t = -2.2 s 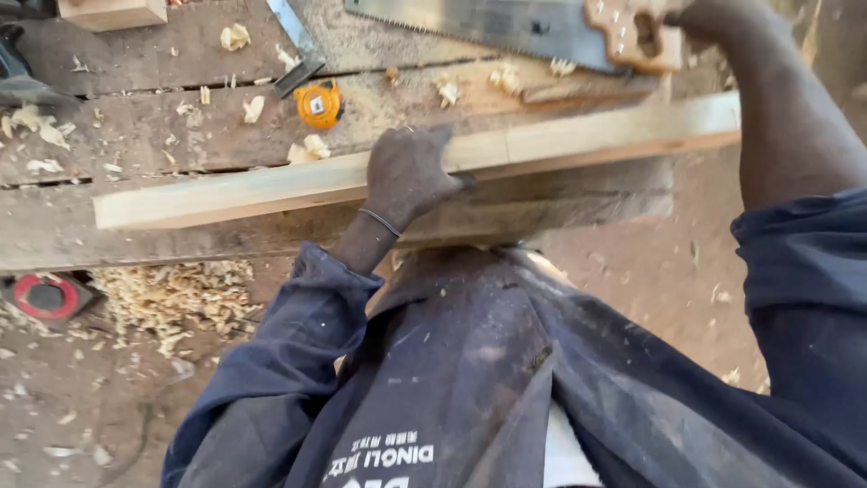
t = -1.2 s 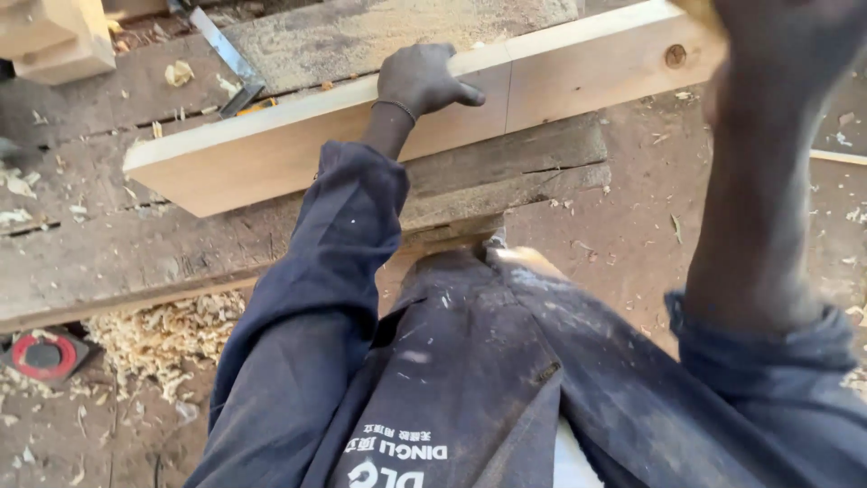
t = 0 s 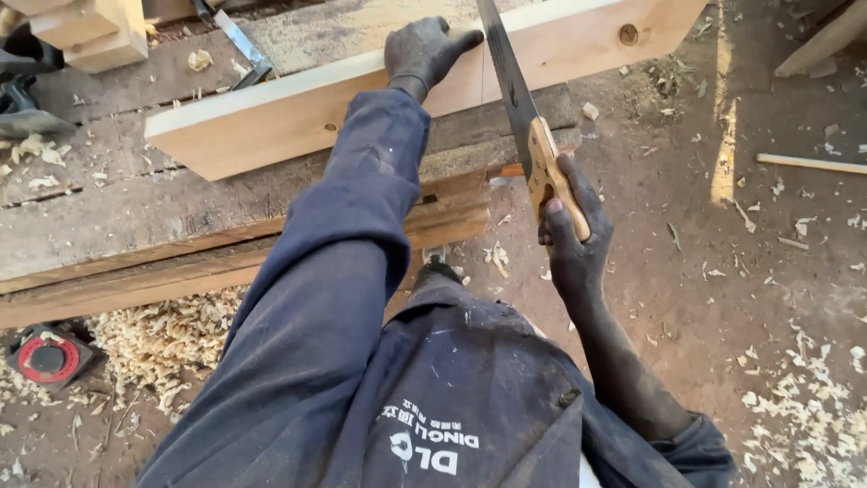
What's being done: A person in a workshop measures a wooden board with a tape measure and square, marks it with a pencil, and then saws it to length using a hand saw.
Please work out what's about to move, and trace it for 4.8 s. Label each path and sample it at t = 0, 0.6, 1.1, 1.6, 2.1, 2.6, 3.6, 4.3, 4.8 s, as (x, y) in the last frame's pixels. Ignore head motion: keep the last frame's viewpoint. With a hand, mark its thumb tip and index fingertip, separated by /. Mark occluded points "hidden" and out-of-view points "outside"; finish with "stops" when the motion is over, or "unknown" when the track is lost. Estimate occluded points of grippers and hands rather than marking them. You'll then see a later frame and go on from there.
hand saw with wooden handle: (523, 115) (533, 168) (535, 183) (539, 180) (510, 61) (539, 165) (489, 27) (542, 159) (541, 178)
left hand: (482, 28)/(441, 49) (485, 28)/(441, 48) (481, 19)/(437, 46) (479, 18)/(434, 45) (474, 73)/(442, 12) (470, 63)/(443, 38) (471, 74)/(445, 31) (476, 67)/(453, 39) (473, 65)/(453, 34)
right hand: (557, 197)/(563, 158) (571, 262)/(578, 229) (577, 288)/(583, 253) (588, 286)/(595, 251) (551, 137)/(552, 95) (591, 270)/(598, 234) (522, 110)/(537, 64) (579, 260)/(577, 249) (584, 285)/(582, 261)

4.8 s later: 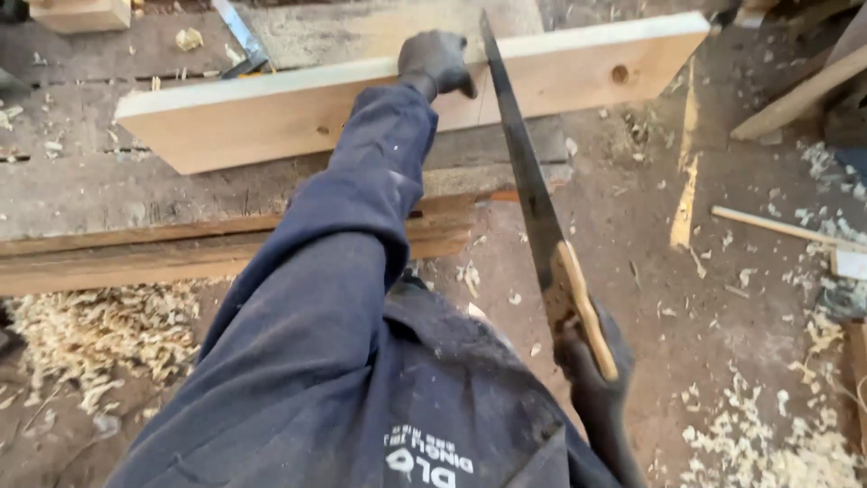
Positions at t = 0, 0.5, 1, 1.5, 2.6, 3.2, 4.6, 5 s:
long pale wooden board: (425, 98) (428, 92) (428, 101) (439, 86) (428, 87) (423, 65) stops
hand saw with wooden handle: (536, 210) (531, 157) (512, 88) (513, 34) (503, 38) (503, 16) (514, 94) (495, 22)
right hand: (569, 320)/(568, 295) (556, 264)/(559, 270) (543, 170)/(536, 156) (541, 120)/(539, 102) (538, 132)/(530, 116) (532, 128)/(528, 106) (544, 214)/(548, 194) (528, 116)/(523, 88)

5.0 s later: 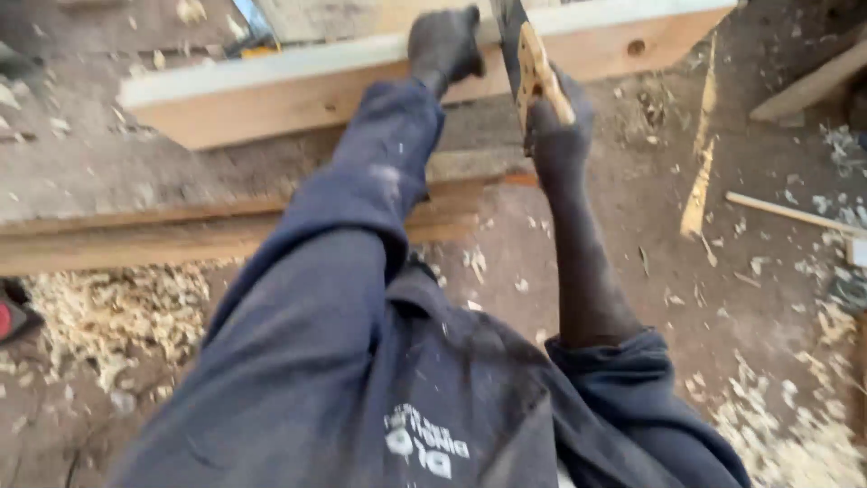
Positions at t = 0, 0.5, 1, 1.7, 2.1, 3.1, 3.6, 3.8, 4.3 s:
long pale wooden board: (436, 73) (451, 104) (435, 79) (448, 99) (441, 88) (436, 109) (444, 68) (434, 81) (439, 103)
hand saw with wooden handle: (512, 34) (531, 113) (548, 191) (527, 111) (548, 207) (508, 77) (516, 14) (523, 129) (510, 62)
right hand: (544, 128)/(539, 99) (561, 205)/(562, 215) (578, 304)/(576, 303) (553, 204)/(560, 187) (582, 336)/(587, 303) (538, 156)/(535, 149) (532, 117)/(532, 104) (546, 240)/(551, 221) (537, 130)/(529, 117)

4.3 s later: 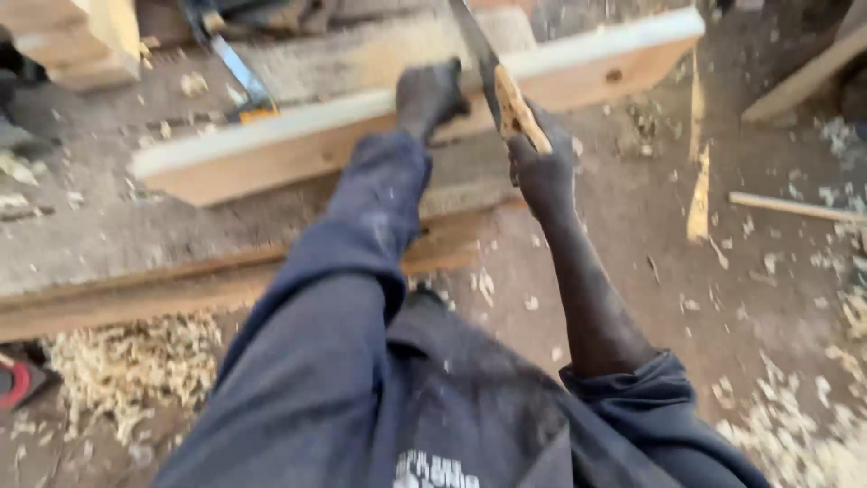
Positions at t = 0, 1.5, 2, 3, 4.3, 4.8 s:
long pale wooden board: (425, 114) (419, 87) (422, 102) (430, 113) (426, 105) (434, 89)
hand saw with wooden handle: (490, 70) (535, 207) (517, 166) (488, 60) (485, 63) (481, 19)
right hand: (524, 136)/(515, 123) (574, 315)/(571, 298) (552, 266)/(556, 247) (521, 127)/(510, 103) (510, 137)/(514, 114) (507, 109)/(502, 102)

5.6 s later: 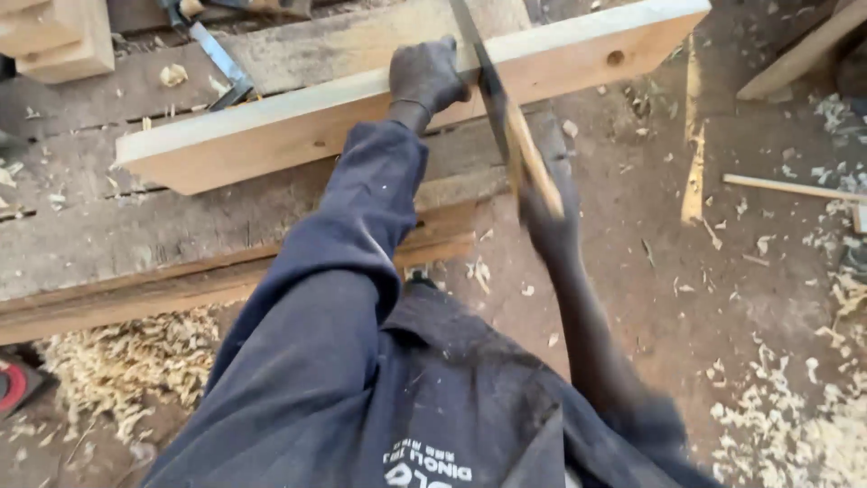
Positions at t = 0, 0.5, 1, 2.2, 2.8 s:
long pale wooden board: (423, 98) (429, 116) (430, 101) (435, 112) (439, 107)
hand saw with wooden handle: (494, 98) (484, 66) (488, 83) (500, 125) (505, 133)
right hand: (524, 198)/(525, 194) (509, 120)/(509, 92) (530, 166)/(539, 159) (531, 212)/(532, 196) (537, 221)/(535, 217)

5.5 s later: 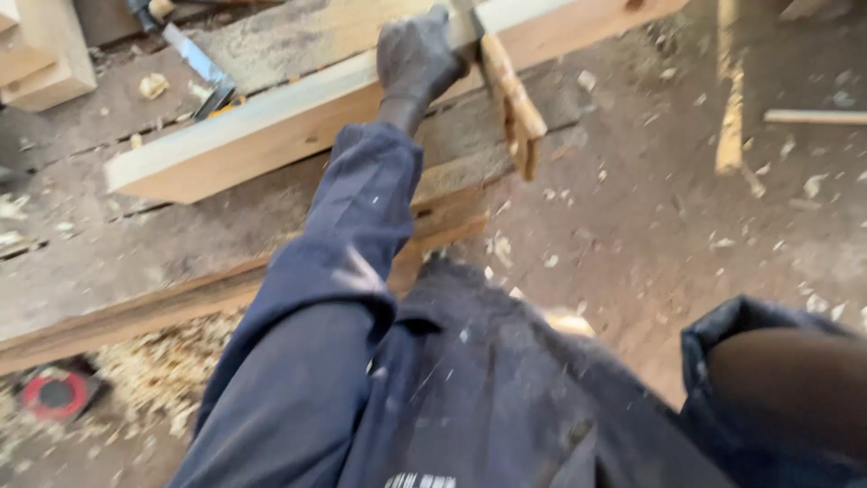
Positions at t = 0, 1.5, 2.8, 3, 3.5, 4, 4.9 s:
long pale wooden board: (413, 76) (413, 82) (417, 88) (412, 82) (407, 79) (413, 94) (414, 81)
hand saw with wooden handle: (485, 47) (485, 47) (486, 61) (527, 178) (505, 117) (478, 68) (527, 194)
left hand: (456, 56)/(445, 40) (462, 49)/(439, 47) (467, 72)/(453, 50) (469, 68)/(452, 51) (469, 98)/(457, 66) (462, 86)/(451, 50) (464, 63)/(449, 34)

